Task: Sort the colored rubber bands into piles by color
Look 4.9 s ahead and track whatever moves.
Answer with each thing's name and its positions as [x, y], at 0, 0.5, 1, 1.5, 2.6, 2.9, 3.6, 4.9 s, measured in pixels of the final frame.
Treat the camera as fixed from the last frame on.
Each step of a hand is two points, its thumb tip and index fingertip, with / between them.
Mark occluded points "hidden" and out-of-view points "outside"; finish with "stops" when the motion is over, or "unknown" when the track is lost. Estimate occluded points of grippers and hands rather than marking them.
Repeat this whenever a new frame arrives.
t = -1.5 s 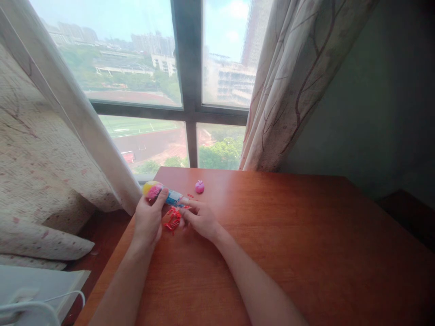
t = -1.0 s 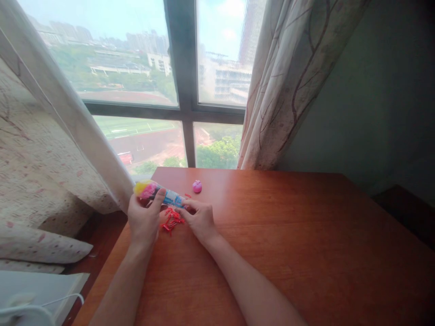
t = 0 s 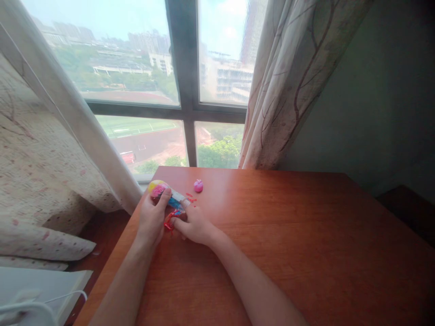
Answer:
clear plastic bottle: [167, 195] [163, 194] [163, 193] [158, 191] [157, 191] [157, 192] [166, 185] [161, 191]
left hand: [172, 189]/[167, 193] [168, 188]/[161, 192] [171, 189]/[159, 190] [170, 192]/[151, 185] [169, 191]/[155, 184] [169, 190]/[153, 186] [171, 192]/[162, 186] [167, 189]/[158, 190]

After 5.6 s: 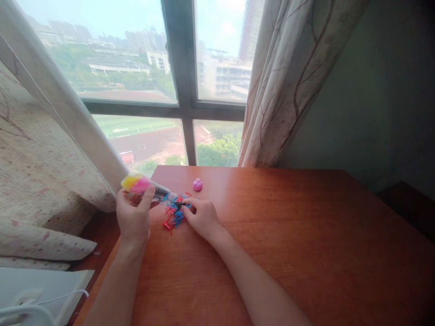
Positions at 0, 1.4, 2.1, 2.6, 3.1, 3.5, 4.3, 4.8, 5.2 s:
clear plastic bottle: [148, 189] [164, 192] [159, 191] [153, 190] [150, 190] [158, 190] [152, 189] [169, 189] [159, 190]
left hand: [156, 186]/[142, 186] [167, 190]/[165, 190] [164, 188]/[157, 190] [160, 188]/[149, 188] [158, 188]/[147, 187] [168, 196]/[148, 182] [161, 188]/[148, 186] [175, 191]/[170, 188] [165, 188]/[156, 186]
right hand: [183, 209]/[179, 203] [177, 225]/[171, 200] [175, 209]/[168, 204] [183, 205]/[182, 203] [193, 206]/[185, 200] [187, 209]/[180, 205] [184, 214]/[176, 199] [180, 222]/[173, 194] [168, 220]/[165, 200]

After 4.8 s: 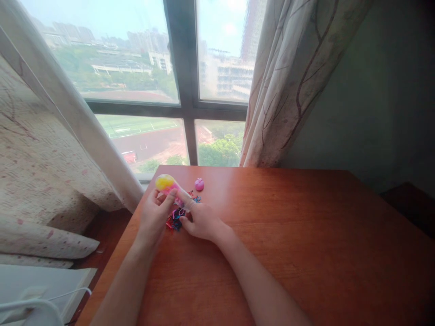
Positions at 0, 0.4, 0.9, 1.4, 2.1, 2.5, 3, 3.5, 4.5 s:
clear plastic bottle: [172, 188] [162, 189] [164, 190] [153, 188] [161, 188] [158, 188] [170, 189] [165, 189] [165, 189]
left hand: [178, 191]/[173, 187] [168, 187]/[159, 186] [169, 187]/[161, 187] [161, 186]/[147, 183] [173, 193]/[155, 180] [166, 186]/[154, 184] [174, 189]/[171, 188] [169, 187]/[163, 185] [172, 188]/[161, 184]
right hand: [182, 221]/[176, 194] [171, 219]/[168, 199] [178, 207]/[172, 206] [187, 203]/[184, 201] [192, 208]/[185, 202] [189, 206]/[182, 199] [179, 218]/[174, 205] [175, 210]/[170, 196] [180, 199]/[178, 197]

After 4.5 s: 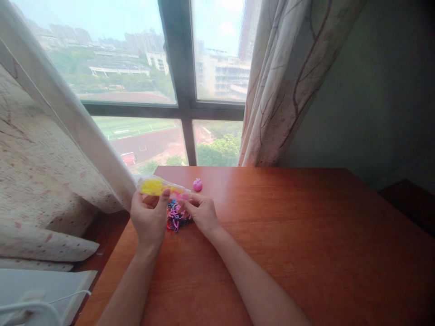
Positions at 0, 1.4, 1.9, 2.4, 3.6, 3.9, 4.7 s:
clear plastic bottle: [162, 190] [158, 190] [157, 189] [169, 191] [149, 189] [155, 193] [160, 189]
left hand: [169, 189]/[158, 186] [168, 192]/[151, 180] [167, 190]/[151, 183] [174, 190]/[169, 189] [160, 188]/[140, 182] [157, 186]/[154, 192] [165, 189]/[157, 188]
right hand: [178, 200]/[176, 198] [195, 201]/[188, 198] [188, 206]/[181, 201] [172, 218]/[166, 200] [182, 210]/[175, 202] [178, 223]/[169, 198] [174, 208]/[168, 207]

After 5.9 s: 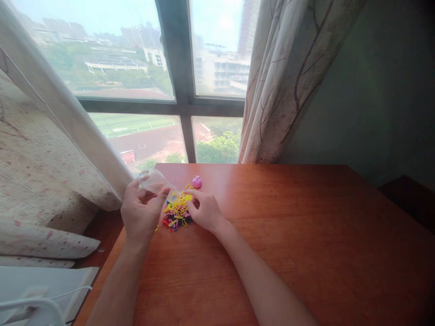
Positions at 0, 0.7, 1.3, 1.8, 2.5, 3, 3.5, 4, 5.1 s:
clear plastic bottle: [156, 185] [151, 186] [152, 189] [165, 182] [176, 176] stops
pink bottle cap: [197, 182] [197, 182] [197, 182] [192, 184] [206, 175] [198, 174] stops
bunch of colored rubber bands: [177, 211] [181, 209] [173, 219] [174, 212] stops
left hand: [169, 192]/[149, 177] [156, 185]/[136, 176] [157, 187]/[138, 183] unknown
right hand: [189, 203]/[183, 194] [200, 192]/[195, 191] [188, 212]/[183, 202] [190, 190]/[184, 183] [201, 180]/[199, 171] [210, 178]/[201, 166] [204, 199]/[202, 201] [227, 208]/[222, 209] [237, 209]/[228, 210]

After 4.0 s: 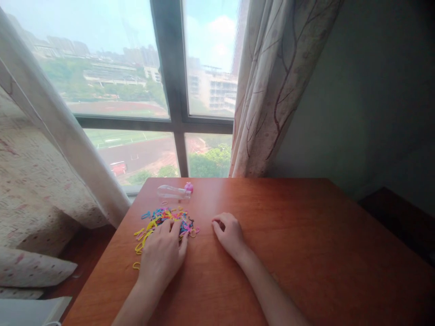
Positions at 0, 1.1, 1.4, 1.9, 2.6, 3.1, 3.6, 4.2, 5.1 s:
left hand: [186, 232]/[183, 228] [223, 238]/[226, 228] [223, 239]/[224, 230] [220, 239]/[224, 224] [221, 239]/[230, 222] [220, 239]/[229, 223] [221, 239]/[230, 220] [220, 242]/[230, 227] [220, 243]/[228, 226]
right hand: [215, 222]/[211, 224] [225, 224]/[217, 225] [224, 226]/[217, 230] [223, 227]/[215, 230] [225, 229]/[215, 222] [224, 227]/[215, 221] [227, 225]/[219, 215] [224, 227]/[215, 225] [224, 229]/[215, 226]

